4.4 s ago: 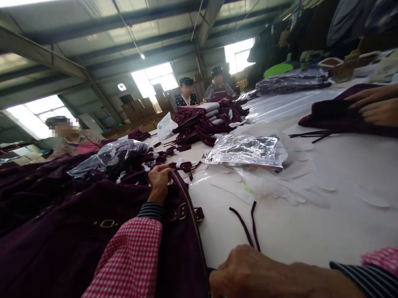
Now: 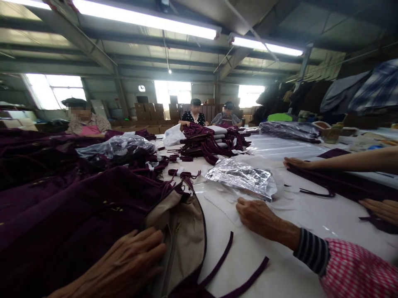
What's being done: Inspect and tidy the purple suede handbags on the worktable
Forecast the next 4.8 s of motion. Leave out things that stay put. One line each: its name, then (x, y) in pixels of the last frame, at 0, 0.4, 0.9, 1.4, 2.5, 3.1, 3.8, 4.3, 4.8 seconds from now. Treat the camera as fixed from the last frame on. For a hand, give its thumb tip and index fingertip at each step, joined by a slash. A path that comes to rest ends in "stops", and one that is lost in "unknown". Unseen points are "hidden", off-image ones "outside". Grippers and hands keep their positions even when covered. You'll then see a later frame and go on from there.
purple suede handbag: hidden (64, 262) (77, 250) (63, 257) (71, 250) (72, 251) (79, 250) (72, 250) (58, 263)
small green tag: hidden (235, 208) (187, 254) (188, 239) (188, 232) (190, 230) (188, 232) (183, 242) hidden
right hand: (243, 211)/(242, 215) (232, 202)/(233, 206) (183, 242)/(184, 245) (187, 228)/(189, 232) (188, 222)/(190, 225) (189, 220)/(192, 224) (188, 224)/(189, 227) (181, 233)/(185, 236) (175, 228)/(172, 240)

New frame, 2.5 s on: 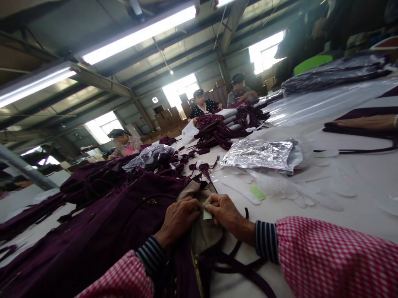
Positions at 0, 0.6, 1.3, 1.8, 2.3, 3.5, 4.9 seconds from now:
purple suede handbag: (127, 232) (128, 232) (128, 231) (125, 231) (120, 239) (122, 243) (164, 193)
small green tag: (207, 214) (208, 213) (207, 215) (203, 223) hidden hidden hidden
left hand: (197, 211)/(199, 211) (194, 212)/(199, 212) (184, 241)/(201, 233) (191, 239)/(193, 234) (193, 240)/(194, 235) (183, 222)/(193, 218) (196, 204)/(196, 206)
right hand: (204, 206)/(207, 208) (204, 205)/(208, 208) (206, 208)/(206, 210) (200, 216)/(204, 218) (196, 213)/(194, 222) (202, 241)/(198, 237) (230, 203)/(223, 199)

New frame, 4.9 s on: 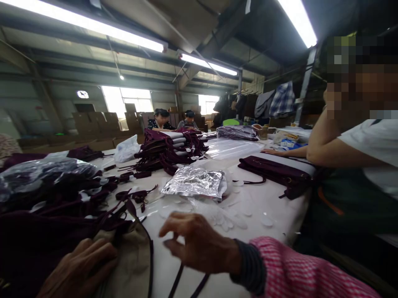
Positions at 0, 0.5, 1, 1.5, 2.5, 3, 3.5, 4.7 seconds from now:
purple suede handbag: (47, 252) (53, 257) (32, 269) (15, 289) outside outside outside outside
bundled purple shoulder strap with white band: (131, 195) (131, 195) (131, 195) (131, 195) (131, 195) (131, 195) (128, 192) (164, 233)
left hand: (115, 258)/(115, 260) (116, 259)/(116, 262) (118, 259)/(116, 266) (118, 258)/(113, 266) (113, 262)/(112, 269) (126, 260)/(115, 267) (128, 261)/(114, 266) (117, 261)/(115, 267)
right hand: (168, 244)/(161, 241) (239, 226)/(242, 228) (237, 223)/(243, 227) (217, 224)/(222, 234) (220, 233)/(232, 236) (129, 179)/(130, 182) (131, 191)/(134, 189) (215, 278)/(224, 285)

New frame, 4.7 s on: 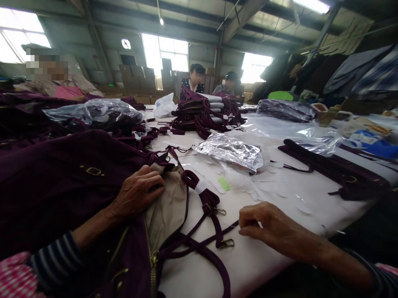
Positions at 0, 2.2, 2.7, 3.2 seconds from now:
purple suede handbag: (75, 203) hidden (36, 215) (26, 225)

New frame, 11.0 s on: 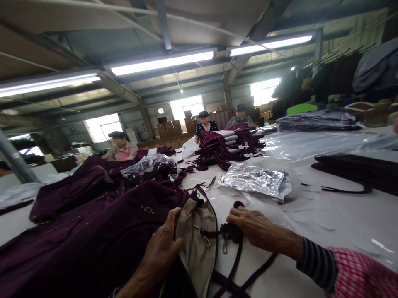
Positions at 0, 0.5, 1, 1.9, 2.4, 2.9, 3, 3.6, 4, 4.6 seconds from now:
purple suede handbag: (118, 244) (100, 255) (109, 245) (139, 222) (141, 222) (138, 230) (135, 232) (118, 290) outside outside
bundled purple shoulder strap with white band: (235, 223) (209, 203) hidden hidden hidden hidden hidden hidden hidden hidden
left hand: (177, 240)/(180, 211) (170, 212)/(179, 208) (182, 208)/(184, 200) unknown
right hand: (247, 227)/(232, 228) (210, 209)/(206, 213) (186, 248)/(181, 251) (210, 194)/(207, 191) (205, 184)/(202, 186) (227, 240)/(229, 242) (227, 249)/(230, 249) (222, 250)/(226, 258) outside outside

